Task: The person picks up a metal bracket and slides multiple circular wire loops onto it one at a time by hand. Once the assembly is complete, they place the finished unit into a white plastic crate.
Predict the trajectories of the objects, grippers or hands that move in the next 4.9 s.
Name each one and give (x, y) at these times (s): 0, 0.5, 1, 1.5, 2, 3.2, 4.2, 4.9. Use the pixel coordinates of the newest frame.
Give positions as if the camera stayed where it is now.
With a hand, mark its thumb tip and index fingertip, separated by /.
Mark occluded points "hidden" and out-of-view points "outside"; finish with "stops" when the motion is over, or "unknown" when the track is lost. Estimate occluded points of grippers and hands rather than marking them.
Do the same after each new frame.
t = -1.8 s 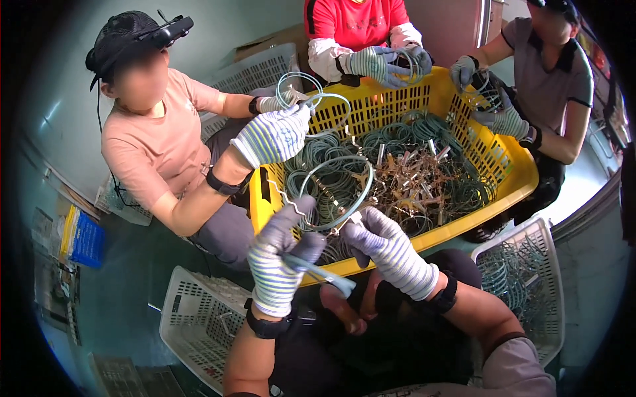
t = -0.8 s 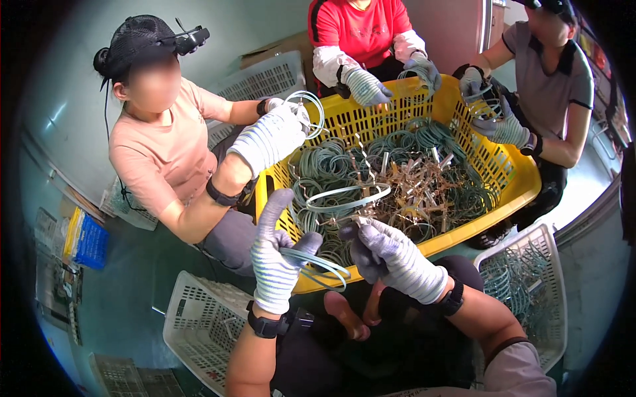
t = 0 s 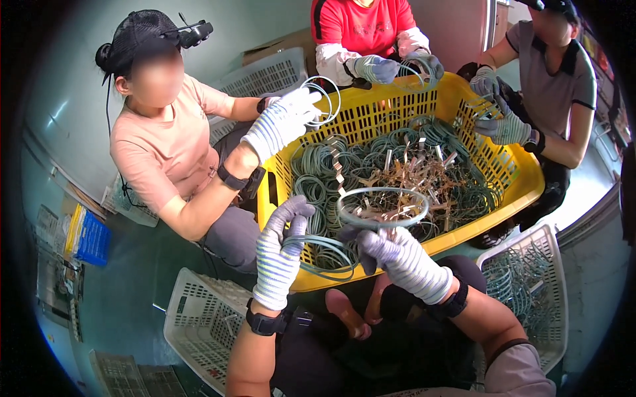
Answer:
three-pronged metal bracket: (380, 208) (375, 204) (407, 186) (361, 240) (356, 236) (362, 203) (357, 201) (364, 206)
light blue wire loop: (321, 253) (331, 245) (342, 221) (280, 205) (282, 222) (338, 178) (343, 187) (357, 193)
light blue wire loop: (321, 260) (326, 266) (275, 283) (273, 270) (258, 289) (310, 250) (316, 249) (325, 261)
left hand: (304, 218)/(305, 201) (304, 227)/(308, 208) (303, 225)/(322, 225) (244, 213)/(264, 212) (244, 228)/(265, 219) (279, 233)/(272, 201) (297, 219)/(287, 192) (311, 230)/(303, 195)
right hand: (363, 235)/(347, 238) (367, 229)/(361, 250) (388, 209)/(376, 220) (373, 255)/(373, 247) (376, 252)/(378, 240) (385, 218)/(369, 235) (377, 228)/(359, 243) (383, 226)/(361, 241)

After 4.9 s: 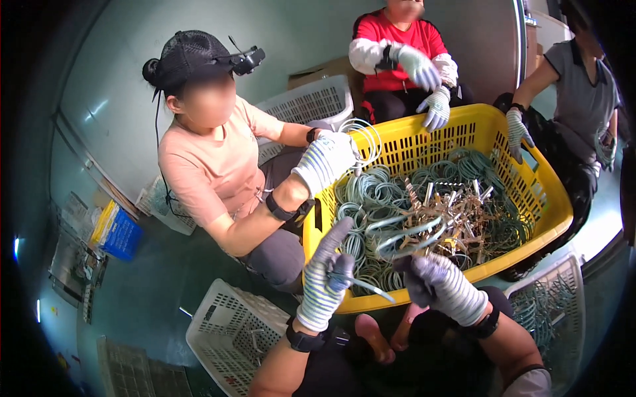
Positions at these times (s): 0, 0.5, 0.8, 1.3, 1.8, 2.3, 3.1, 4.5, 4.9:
three-pronged metal bracket: (405, 238) (390, 244) (403, 234) (427, 231) (456, 213) (391, 267) (400, 253) (402, 231) (395, 243)
light blue wire loop: (399, 226) (385, 235) (400, 226) (428, 219) (459, 205) (380, 264) (393, 251) (399, 229) (391, 240)
light blue wire loop: (366, 287) (368, 282) (356, 278) (366, 269) (385, 246) (347, 236) (363, 237) (391, 216) (384, 226)
left hand: (356, 258)/(350, 226) (361, 267)/(361, 248) (335, 255)/(337, 237) (349, 244)/(357, 235) (348, 256)/(359, 253) (326, 264)/(331, 255) (340, 280)/(336, 259) (333, 246)/(328, 225) (347, 255)/(346, 240)
right hand: (421, 258)/(399, 270) (404, 256)/(399, 266) (417, 253)/(398, 265) (414, 258)/(398, 264) (437, 241)/(426, 239) (402, 286)/(404, 272) (415, 267)/(406, 269) (421, 253)/(401, 269) (417, 262)/(393, 283)

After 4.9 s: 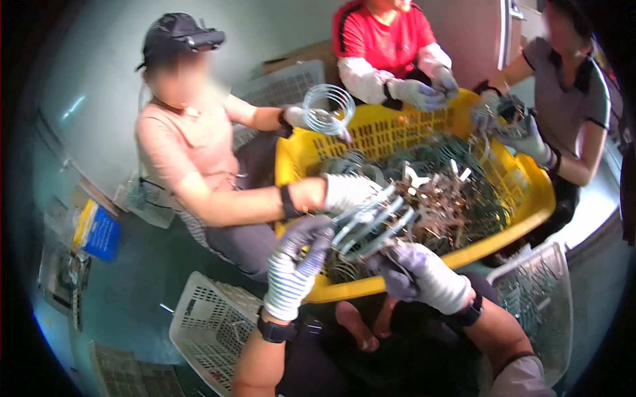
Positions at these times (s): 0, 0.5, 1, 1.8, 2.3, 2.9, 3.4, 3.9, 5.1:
three-pronged metal bracket: (376, 226) (414, 164) (404, 192) (493, 199) (499, 196) (497, 199) (493, 203) (483, 203) (444, 215)
light blue wire loop: (372, 223) (413, 159) (405, 194) hidden hidden hidden hidden hidden hidden
light blue wire loop: (364, 208) (409, 142) (400, 178) hidden hidden hidden hidden hidden hidden
bunch of light blue wire loops: hidden hidden hidden hidden hidden hidden (341, 211) (365, 209) (357, 245)
left hand: (326, 239)/(324, 223) (171, 216)/(186, 192) (288, 224)/(288, 188) (376, 220)/(377, 221) (366, 232)/(361, 220) (369, 249)/(354, 244) (350, 215)/(339, 206) (354, 197)/(351, 193) (345, 212)/(344, 209)
right hand: (400, 246)/(375, 268) (419, 204)/(405, 207) (421, 233)/(396, 234) (483, 193)/(466, 186) (496, 198)/(480, 192) (494, 202)/(477, 197) (480, 203)/(465, 198) (460, 211)/(448, 210) (420, 232)/(414, 220)

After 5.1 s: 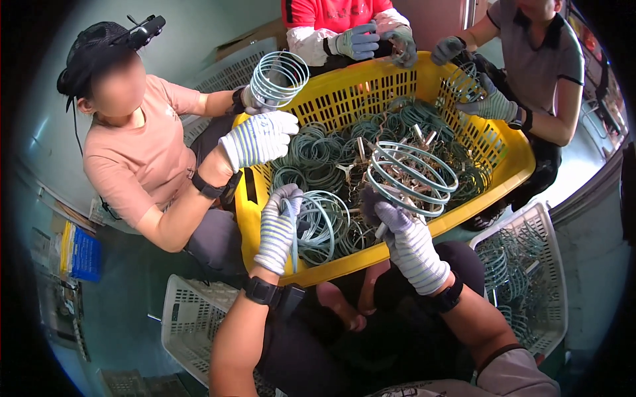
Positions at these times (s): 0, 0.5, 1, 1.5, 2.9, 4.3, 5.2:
three-pronged metal bracket: (407, 184) (381, 185) (414, 183) (378, 199) (363, 177) (339, 212) (345, 200)
bunch of light blue wire loops: (318, 226) (319, 210) (316, 245) (322, 251) (226, 268) (275, 297) (275, 270)
light blue wire loop: hidden hidden hidden hidden (259, 177) (306, 200) (299, 184)
left hand: (299, 193)/(298, 189) (319, 207)/(309, 183) (307, 240)/(308, 206) (320, 227)/(307, 201) (226, 200)/(242, 188) (289, 253)/(287, 228) (271, 235)/(266, 206)
right hand: (383, 205)/(375, 192) (364, 217)/(348, 210) (379, 210)/(378, 189) (355, 229)/(340, 224) (373, 210)/(357, 181) (356, 232)/(351, 210) (365, 220)/(353, 215)

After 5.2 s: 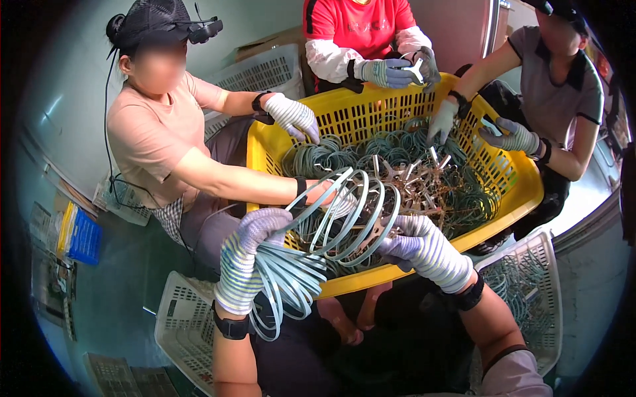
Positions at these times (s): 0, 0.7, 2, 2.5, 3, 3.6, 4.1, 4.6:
three-pronged metal bracket: (362, 220) (361, 223) (375, 188) (380, 200) (423, 171) (346, 230) (343, 237) (359, 222)
bunch of light blue wire loops: (286, 283) (281, 285) (295, 282) (323, 283) (249, 285) (255, 288) (274, 291) (288, 295)
light blue wire loop: (318, 200) (314, 204) (360, 166) (376, 174) (427, 141) (319, 224) (313, 231) hidden
light blue wire loop: hidden hidden hidden hidden (350, 222) (272, 196) (260, 199) (289, 198)
left hand: (285, 247)/(284, 219) (284, 256)/(280, 226) (281, 236)/(292, 215) (319, 249)/(325, 222) (246, 210)/(306, 216) (249, 226)/(251, 214) (258, 227)/(261, 226) (283, 231)/(286, 211)
right hand: (380, 242)/(367, 235) (384, 235)/(376, 239) (385, 225)/(369, 244) (368, 246)/(356, 246) (407, 206)/(388, 224) (373, 252)/(364, 231) (369, 255)/(371, 242) (402, 243)/(361, 273)

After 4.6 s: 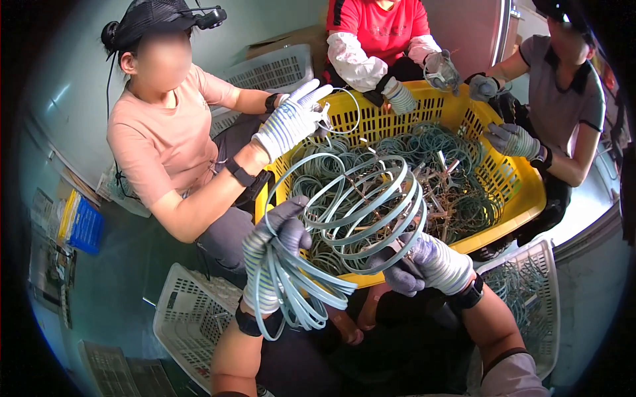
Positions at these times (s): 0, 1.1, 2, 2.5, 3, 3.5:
three-pronged metal bracket: (373, 216) (365, 218) (357, 230) (354, 232) (365, 217) (362, 218)
bunch of light blue wire loops: (300, 286) (287, 284) (290, 283) (300, 296) (297, 281) (294, 287)
light blue wire loop: (306, 192) (268, 189) (302, 194) (323, 208) (335, 199) (327, 202)
left hand: (298, 223)/(302, 204) (280, 219)/(284, 195) (285, 226)/(290, 212) (296, 249)/(299, 232) (303, 253)/(305, 222) (286, 247)/(296, 230)
right hand: (413, 238)/(372, 267) (392, 239)/(384, 254) (385, 252)/(375, 232) (384, 252)/(381, 233) (392, 238)/(381, 239) (395, 235)/(384, 243)

